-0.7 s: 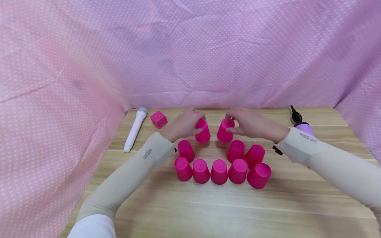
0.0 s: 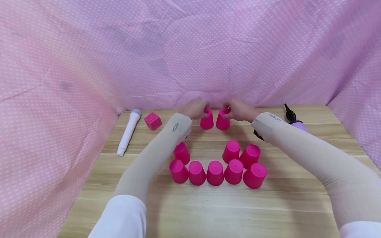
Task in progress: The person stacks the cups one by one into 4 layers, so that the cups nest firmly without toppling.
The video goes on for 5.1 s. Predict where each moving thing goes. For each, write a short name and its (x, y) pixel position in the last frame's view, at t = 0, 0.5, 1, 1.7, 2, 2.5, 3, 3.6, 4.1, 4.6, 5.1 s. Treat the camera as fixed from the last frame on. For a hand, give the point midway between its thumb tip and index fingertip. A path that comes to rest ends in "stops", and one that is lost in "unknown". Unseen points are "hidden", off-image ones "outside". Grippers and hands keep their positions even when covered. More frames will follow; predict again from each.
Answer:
pink plastic cup: (182, 153) (182, 153) (182, 153) (182, 153) (182, 153) (180, 153) (180, 153) (182, 145) (190, 122) (191, 119) (194, 119)
pink plastic cup: (232, 151) (232, 151) (232, 151) (232, 151) (232, 151) (231, 152) (231, 152) (231, 144) (239, 120) (238, 118) (236, 117)
left hand: (206, 115) (207, 114) (198, 111) (179, 140) (177, 149) (176, 152) (177, 153) (178, 143) (188, 118) (190, 115) (192, 114)
right hand: (224, 115) (221, 114) (225, 115) (235, 143) (235, 151) (235, 153) (234, 153) (235, 141) (242, 117) (240, 114) (238, 113)

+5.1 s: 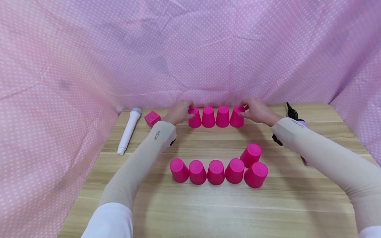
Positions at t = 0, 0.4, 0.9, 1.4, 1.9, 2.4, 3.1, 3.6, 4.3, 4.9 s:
pink plastic cup: (179, 170) (179, 170) (179, 170) (179, 170) (179, 173) (179, 173) (179, 161) (187, 135) (200, 105) (201, 103)
pink plastic cup: (251, 155) (251, 155) (251, 155) (251, 155) (251, 157) (251, 157) (252, 153) (246, 132) (234, 103) (233, 102)
left hand: (192, 113) (184, 113) (182, 135) (177, 163) (175, 170) (175, 174) (174, 161) (182, 133) (200, 98) (201, 94)
right hand: (239, 112) (246, 111) (251, 132) (256, 154) (255, 158) (255, 157) (256, 152) (249, 130) (235, 97) (233, 96)

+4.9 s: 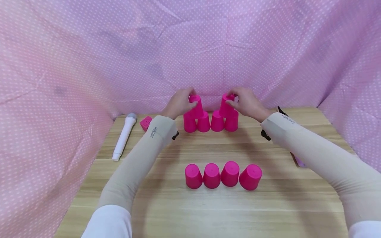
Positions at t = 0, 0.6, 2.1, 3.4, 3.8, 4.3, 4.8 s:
pink plastic cup: (193, 177) (193, 177) (194, 176) (192, 171) (188, 148) (194, 103) (197, 87)
pink plastic cup: (211, 176) (211, 176) (212, 176) (212, 169) (213, 142) (212, 109) (212, 105)
left hand: (195, 99) (187, 103) (190, 178) (189, 171) (185, 146) (190, 97) (196, 80)
right hand: (226, 100) (233, 103) (213, 177) (213, 169) (217, 142) (214, 106) (212, 99)

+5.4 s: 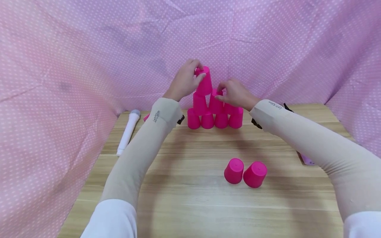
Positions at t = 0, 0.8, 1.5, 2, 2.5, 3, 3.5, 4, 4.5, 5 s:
pink plastic cup: (234, 171) (234, 171) (234, 171) (234, 171) (235, 173) (235, 173) (235, 173) (229, 166) (211, 127) (206, 75)
pink plastic cup: (255, 175) (255, 175) (255, 175) (255, 175) (256, 178) (257, 177) (257, 178) (251, 173) (244, 141) (235, 90)
left hand: (203, 72) (203, 70) (215, 125) (234, 167) (237, 172) (236, 174) (236, 174) (231, 166) (210, 125) (204, 69)
right hand: (216, 96) (223, 90) (245, 125) (257, 168) (261, 178) (260, 177) (260, 177) (256, 172) (247, 138) (237, 84)

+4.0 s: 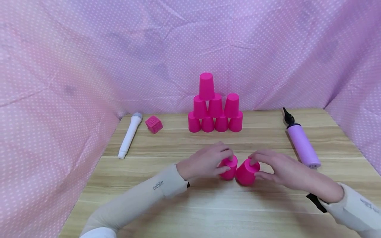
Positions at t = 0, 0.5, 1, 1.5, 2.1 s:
pink plastic cup: (228, 167) (211, 128) (205, 79) (209, 61) (214, 62)
pink plastic cup: (248, 172) (240, 140) (232, 92) (225, 85) (224, 85)
left hand: (230, 168) (209, 127) (204, 73) (209, 51) (215, 48)
right hand: (254, 174) (245, 140) (235, 88) (227, 77) (224, 75)

